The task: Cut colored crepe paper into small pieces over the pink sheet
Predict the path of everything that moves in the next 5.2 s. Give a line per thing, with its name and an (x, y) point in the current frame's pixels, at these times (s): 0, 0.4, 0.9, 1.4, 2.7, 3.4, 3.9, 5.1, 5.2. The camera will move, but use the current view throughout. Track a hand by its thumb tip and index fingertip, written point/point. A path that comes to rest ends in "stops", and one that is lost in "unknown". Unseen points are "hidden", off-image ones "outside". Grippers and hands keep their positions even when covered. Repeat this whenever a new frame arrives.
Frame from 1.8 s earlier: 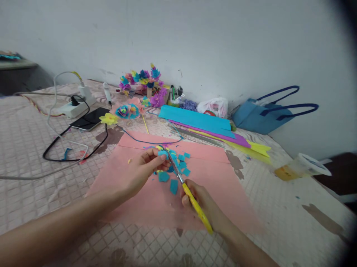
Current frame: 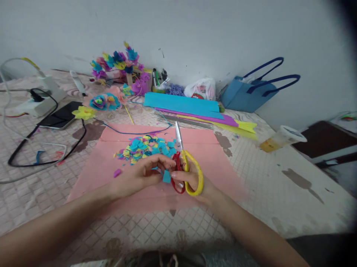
scissors with yellow and red handles: (184, 159) (182, 157) (185, 156) (178, 167) (176, 169) (177, 169) (178, 171) (176, 174) (176, 174)
small blue crepe paper piece: (167, 177) (165, 174) (167, 170) (154, 150) (148, 143) (148, 145) (146, 146) (144, 151) (144, 151)
left hand: (166, 177)/(173, 170) (167, 175)/(165, 172) (170, 174)/(165, 174) (156, 150)/(150, 154) (152, 143)/(144, 146) (150, 144)/(145, 149) (148, 147)/(142, 148) (144, 154)/(139, 153) (144, 154)/(139, 153)
right hand: (169, 174)/(173, 170) (169, 170)/(173, 169) (170, 169)/(176, 166) (171, 176)/(177, 179) (171, 180)/(181, 179) (173, 181)/(183, 180) (175, 183)/(181, 181) (169, 186)/(181, 185) (169, 185)/(181, 185)

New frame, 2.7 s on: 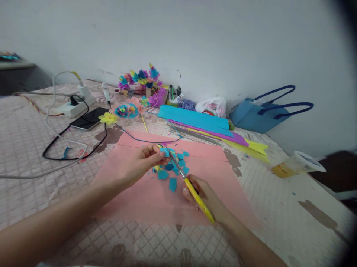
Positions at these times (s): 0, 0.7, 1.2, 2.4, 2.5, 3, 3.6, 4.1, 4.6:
small blue crepe paper piece: (165, 152) (164, 154) (162, 154) (160, 159) (160, 159) (159, 159) (164, 153) stops
left hand: (168, 153)/(160, 155) (166, 154)/(160, 157) (164, 156)/(158, 157) (160, 162)/(155, 160) (160, 162)/(155, 161) (160, 162)/(155, 160) (167, 155)/(162, 156) (166, 156)/(161, 158) (165, 154)/(159, 155)

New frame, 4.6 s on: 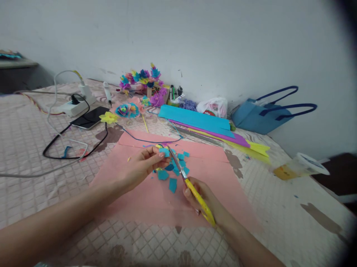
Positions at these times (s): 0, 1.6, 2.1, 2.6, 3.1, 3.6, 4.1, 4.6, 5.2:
scissors with yellow and red handles: (187, 182) (194, 170) (197, 170) (194, 169) (195, 169) (190, 176) (183, 184) stops
small blue crepe paper piece: (165, 152) hidden (180, 179) (179, 182) (179, 182) (171, 164) (164, 151) stops
right hand: (182, 188)/(189, 196) (192, 173)/(188, 184) (182, 182)/(187, 178) (182, 184)/(187, 181) (181, 183)/(186, 179) (182, 184)/(184, 187) (178, 188)/(183, 195) (173, 190)/(182, 195) (171, 192)/(183, 195)

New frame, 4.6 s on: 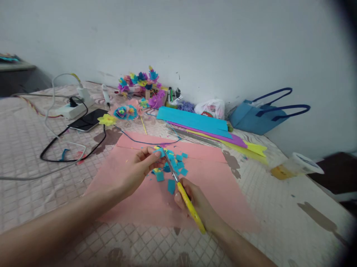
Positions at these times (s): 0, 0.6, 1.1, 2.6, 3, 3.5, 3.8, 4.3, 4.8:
scissors with yellow and red handles: (179, 185) (178, 184) (179, 184) (179, 184) (179, 184) (179, 184) (179, 183) (187, 175) (195, 172)
small blue crepe paper piece: (161, 153) (160, 152) (160, 152) (160, 152) (160, 152) (160, 152) (160, 153) (173, 183) (176, 186)
left hand: (163, 153)/(158, 157) (163, 152)/(158, 158) (163, 152)/(158, 158) (163, 152)/(158, 157) (163, 152)/(157, 158) (163, 153)/(157, 157) (163, 154)/(157, 157) (176, 183)/(174, 183) (175, 176)/(178, 178)
right hand: (171, 191)/(180, 196) (169, 194)/(181, 196) (171, 191)/(180, 196) (170, 193)/(182, 196) (170, 192)/(180, 196) (169, 194)/(182, 197) (170, 193)/(181, 197) (182, 179)/(181, 191) (180, 186)/(184, 181)

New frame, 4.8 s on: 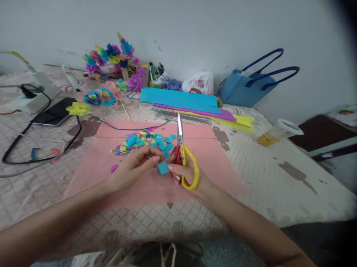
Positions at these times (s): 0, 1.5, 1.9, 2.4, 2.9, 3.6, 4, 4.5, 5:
left hand: (160, 157)/(164, 159) (161, 169)/(164, 171) (165, 168)/(162, 168) (165, 166)/(162, 165) (165, 165)/(162, 164) (165, 169)/(163, 164) (166, 171)/(161, 174) stops

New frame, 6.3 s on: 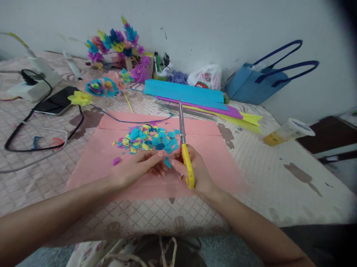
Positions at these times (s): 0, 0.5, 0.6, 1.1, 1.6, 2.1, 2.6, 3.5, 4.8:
scissors with yellow and red handles: (184, 148) (183, 147) (182, 148) (181, 148) (179, 149) (180, 149) (175, 159) (170, 162) (169, 162)
small blue crepe paper piece: (167, 162) (166, 162) (166, 162) (165, 164) (167, 159) (165, 157) (149, 135) (143, 127) (143, 127)
left hand: (167, 154)/(166, 168) (171, 170)/(168, 173) (171, 171)/(167, 174) (172, 175)/(171, 172) (167, 159)/(164, 164) (167, 158)/(162, 161) (152, 136)/(146, 141) (146, 128)/(141, 134) (146, 129)/(142, 135)
right hand: (168, 162)/(177, 157) (168, 163)/(177, 157) (168, 163)/(176, 157) (167, 163)/(174, 158) (164, 165)/(174, 158) (165, 163)/(174, 157) (163, 167)/(173, 171) (157, 173)/(172, 173) (161, 171)/(172, 170)

